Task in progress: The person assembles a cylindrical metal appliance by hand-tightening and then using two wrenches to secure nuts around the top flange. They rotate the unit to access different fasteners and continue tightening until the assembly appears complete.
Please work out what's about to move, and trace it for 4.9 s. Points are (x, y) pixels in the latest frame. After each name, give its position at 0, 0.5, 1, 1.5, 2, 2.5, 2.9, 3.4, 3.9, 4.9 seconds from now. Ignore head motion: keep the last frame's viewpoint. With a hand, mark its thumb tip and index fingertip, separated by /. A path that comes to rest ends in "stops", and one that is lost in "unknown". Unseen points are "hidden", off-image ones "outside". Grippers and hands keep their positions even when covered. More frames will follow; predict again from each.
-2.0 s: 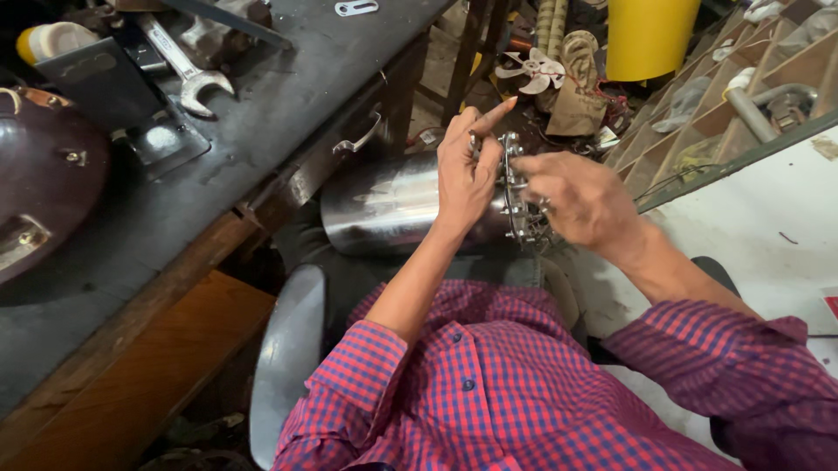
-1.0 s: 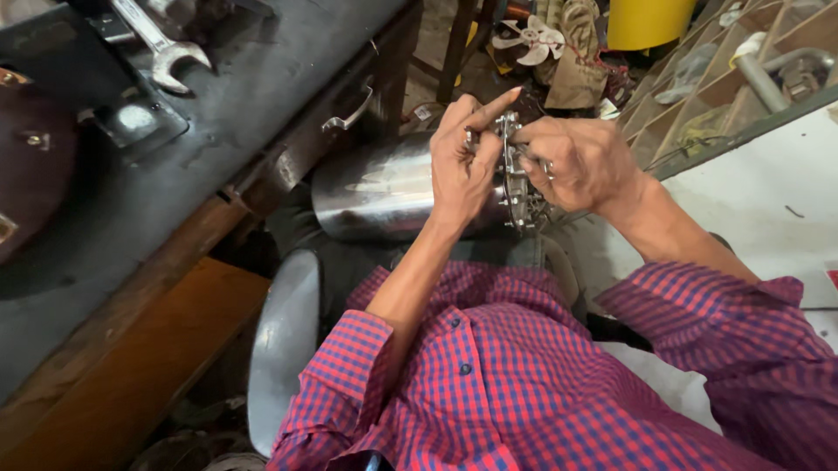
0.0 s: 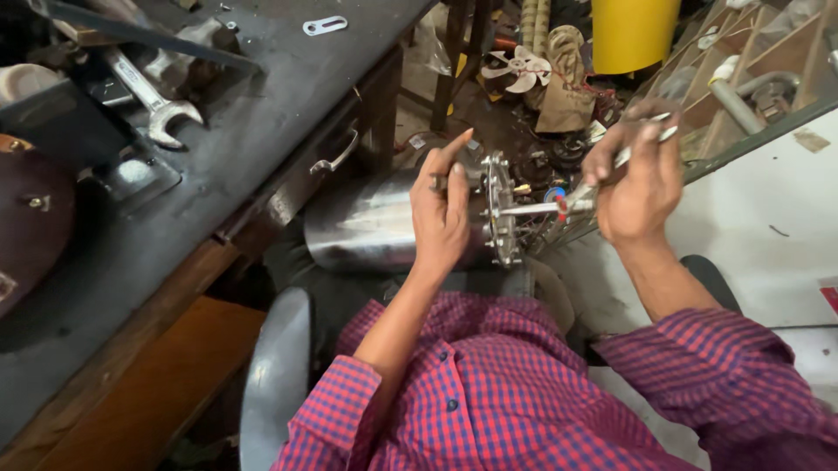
steel cylindrical tank with flange and pipes: (403, 220) (400, 218) (403, 235) (406, 242) (426, 252) (418, 253) (410, 242) (406, 238) (408, 237) (395, 243)
small open-ended wrench: (440, 184) (437, 224) (428, 288) (405, 269) (435, 212) (475, 178) (513, 168) (478, 174) (490, 179) (443, 210)
long combination wrench: (621, 160) (574, 225) (542, 301) (542, 327) (540, 340) (541, 340) (538, 341) (534, 339) (540, 328) (535, 214)
left hand: (457, 165)/(466, 135) (458, 194)/(470, 163) (441, 291)/(445, 259) (415, 253)/(416, 210) (450, 199)/(450, 154) (484, 196)/(507, 132) (518, 187)/(526, 145) (503, 165)/(513, 148) (512, 182)/(499, 197) (457, 232)/(490, 174)
right hand: (657, 120)/(636, 121) (551, 232)/(566, 237) (522, 317)/(530, 292) (516, 341)/(527, 311) (512, 348)/(526, 324) (512, 347)/(526, 323) (510, 348)/(525, 322) (508, 346)/(523, 320) (516, 350)/(514, 312) (576, 256)/(544, 220)

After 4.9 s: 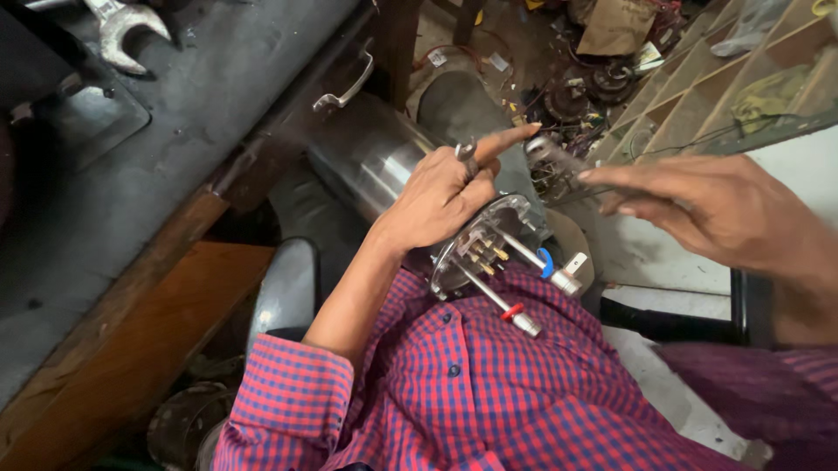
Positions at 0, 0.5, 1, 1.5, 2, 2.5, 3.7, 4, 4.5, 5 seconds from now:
steel cylindrical tank with flange and pipes: (409, 199) (406, 198) (405, 194) (403, 193) (409, 194) (411, 194) (404, 196) (425, 223) (415, 206) (429, 219)
small open-ended wrench: (467, 162) (464, 161) (458, 162) (462, 166) (463, 163) (468, 149) (451, 130) (386, 14) (226, 1) (226, 1)
long combination wrench: (579, 170) (552, 192) (515, 192) (518, 189) (532, 212) (542, 182) (590, 153) (579, 141) (564, 266) (540, 182)
left hand: (482, 189)/(530, 119) (481, 191)/(527, 123) (482, 186)/(521, 120) (478, 185)/(524, 142) (482, 178)/(516, 123) (498, 161)/(505, 121) (481, 133)/(499, 109) (383, 48)/(371, 15) (353, 91)/outside (464, 275)/(412, 132)
right hand: (623, 223)/(589, 178) (594, 205)/(566, 177) (563, 189)/(546, 178) (539, 192)/(546, 169) (576, 210)/(570, 186) (575, 182)/(575, 160) (600, 116)/(597, 132) (569, 137)/(568, 157) (553, 319)/(531, 250) (519, 225)/(503, 172)

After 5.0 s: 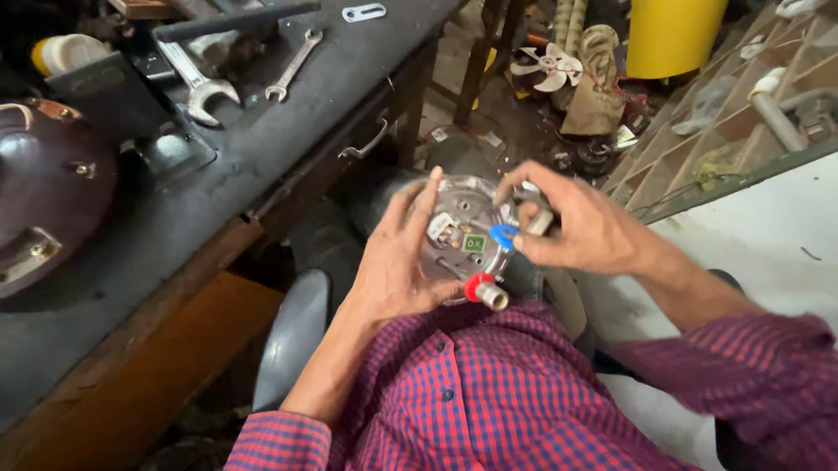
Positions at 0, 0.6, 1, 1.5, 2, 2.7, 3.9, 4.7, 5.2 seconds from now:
steel cylindrical tank with flange and pipes: (448, 229) (397, 190) (397, 188) (395, 185) (393, 187) (393, 189) (399, 194) stops
long combination wrench: (534, 209) (556, 92) (515, 97) (497, 92) (496, 96) (519, 187) (483, 229) (475, 257) (476, 252)
left hand: (472, 288)/(433, 167) (388, 209)/(298, 93) (392, 214)/(304, 94) (391, 202)/(304, 100) (389, 198)/(297, 102) (393, 199)/(306, 104) (415, 204)/(302, 105) (416, 203)/(297, 107) (414, 210)/(301, 101)
right hand: (518, 244)/(504, 202) (572, 21)/(544, 59) (567, 48)/(540, 72) (517, 40)/(500, 64) (511, 51)/(497, 68) (540, 170)/(544, 156) (497, 219)/(525, 204) (484, 263)/(508, 254) (495, 247)/(517, 232)

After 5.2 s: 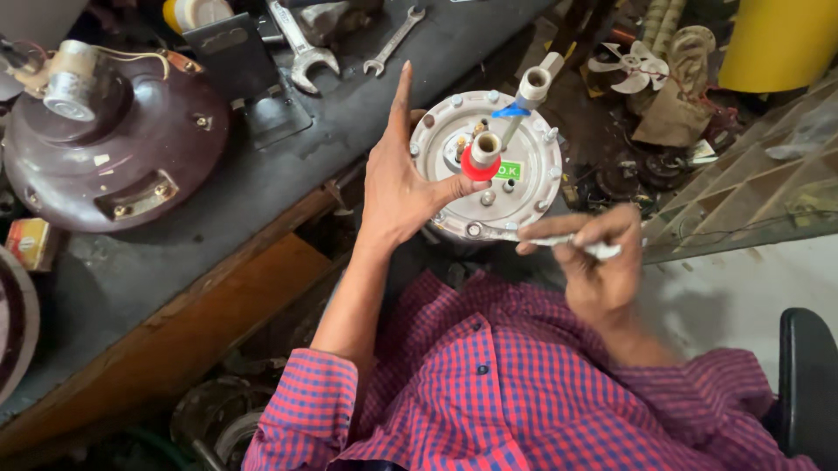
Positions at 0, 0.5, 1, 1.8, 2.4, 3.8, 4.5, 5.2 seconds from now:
steel cylindrical tank with flange and pipes: (486, 169) (482, 171) (486, 171) (487, 168) (484, 170) (492, 167) (485, 187) (492, 192)
long combination wrench: (545, 239) (506, 232) (502, 246) (500, 257) (510, 215) (502, 241) (501, 253) (506, 251)
left hand: (491, 189)/(396, 64) (485, 187)/(396, 65) (484, 188)/(397, 70) (485, 182)/(394, 69) (492, 184)/(393, 72) (498, 181)/(385, 74) (520, 200)/(540, 89) (513, 180)/(539, 106)
right hand: (566, 237)/(591, 226) (512, 243)/(545, 233) (510, 255)/(542, 250) (500, 264)/(524, 261) (532, 224)/(504, 214) (518, 255)/(501, 244) (510, 262)/(512, 244) (507, 263)/(504, 252)

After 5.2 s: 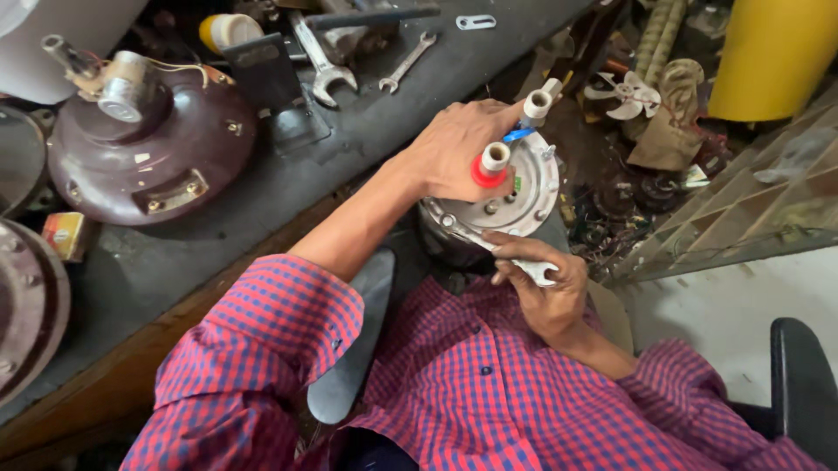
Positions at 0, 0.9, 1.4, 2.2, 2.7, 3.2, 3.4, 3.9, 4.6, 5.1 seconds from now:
steel cylindrical tank with flange and pipes: (488, 194) (463, 173) (455, 157) (452, 153) (454, 155) (456, 157) stops
long combination wrench: (500, 249) (626, 4) outside outside stops
small slotted metal bracket: (475, 22) (475, 22) (477, 14) outside (499, 148) (494, 159) (496, 160) (507, 148) (509, 132) (501, 154)
left hand: (509, 181)/(533, 112) (472, 172)/(475, 82) (462, 165)/(464, 76) (469, 170)/(460, 71) (470, 177)/(463, 72) (475, 181)/(463, 77) (477, 182)/(462, 79) (475, 182)/(460, 85) stops
right hand: (503, 261)/(500, 251) (622, 19)/(633, 10) (479, 22)/outside outside (516, 174)/(519, 147) (505, 188)/(512, 167) (511, 189)/(515, 168) (529, 173)/(529, 154) (515, 156)/(523, 118) (501, 156)/(496, 134)

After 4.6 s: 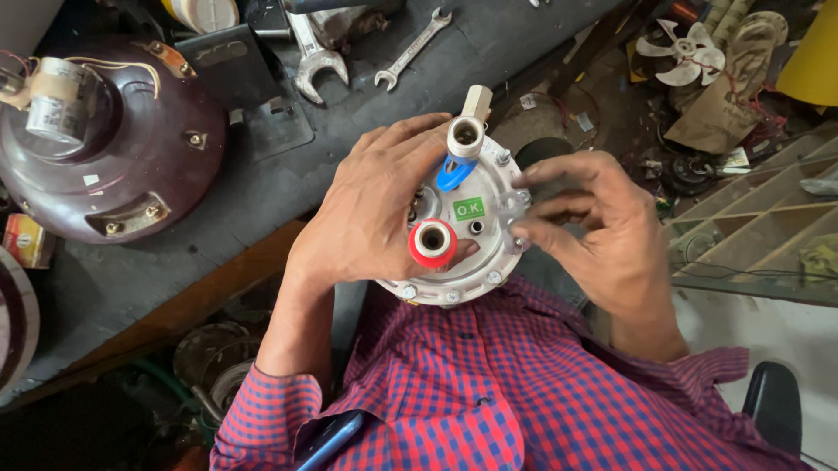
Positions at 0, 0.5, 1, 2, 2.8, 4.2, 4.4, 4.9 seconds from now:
small slotted metal bracket: (515, 204) (500, 233) (504, 235) (501, 235) (502, 233) (497, 212) stops
small metal nut: hidden hidden hidden hidden hidden hidden (510, 25) (523, 215)
left hand: (467, 252)/(468, 128) (472, 252)/(470, 130) (472, 252)/(470, 130) (474, 251)/(473, 131) (473, 248)/(475, 130) (471, 240)/(443, 155) (465, 234)/(446, 152) (473, 239)/(449, 151)
right hand: (520, 221)/(538, 174) (503, 220)/(502, 191) (508, 226)/(511, 198) (494, 254)/(500, 193) (521, 255)/(542, 232) outside (529, 49)/(531, 21) (531, 231)/(526, 194)

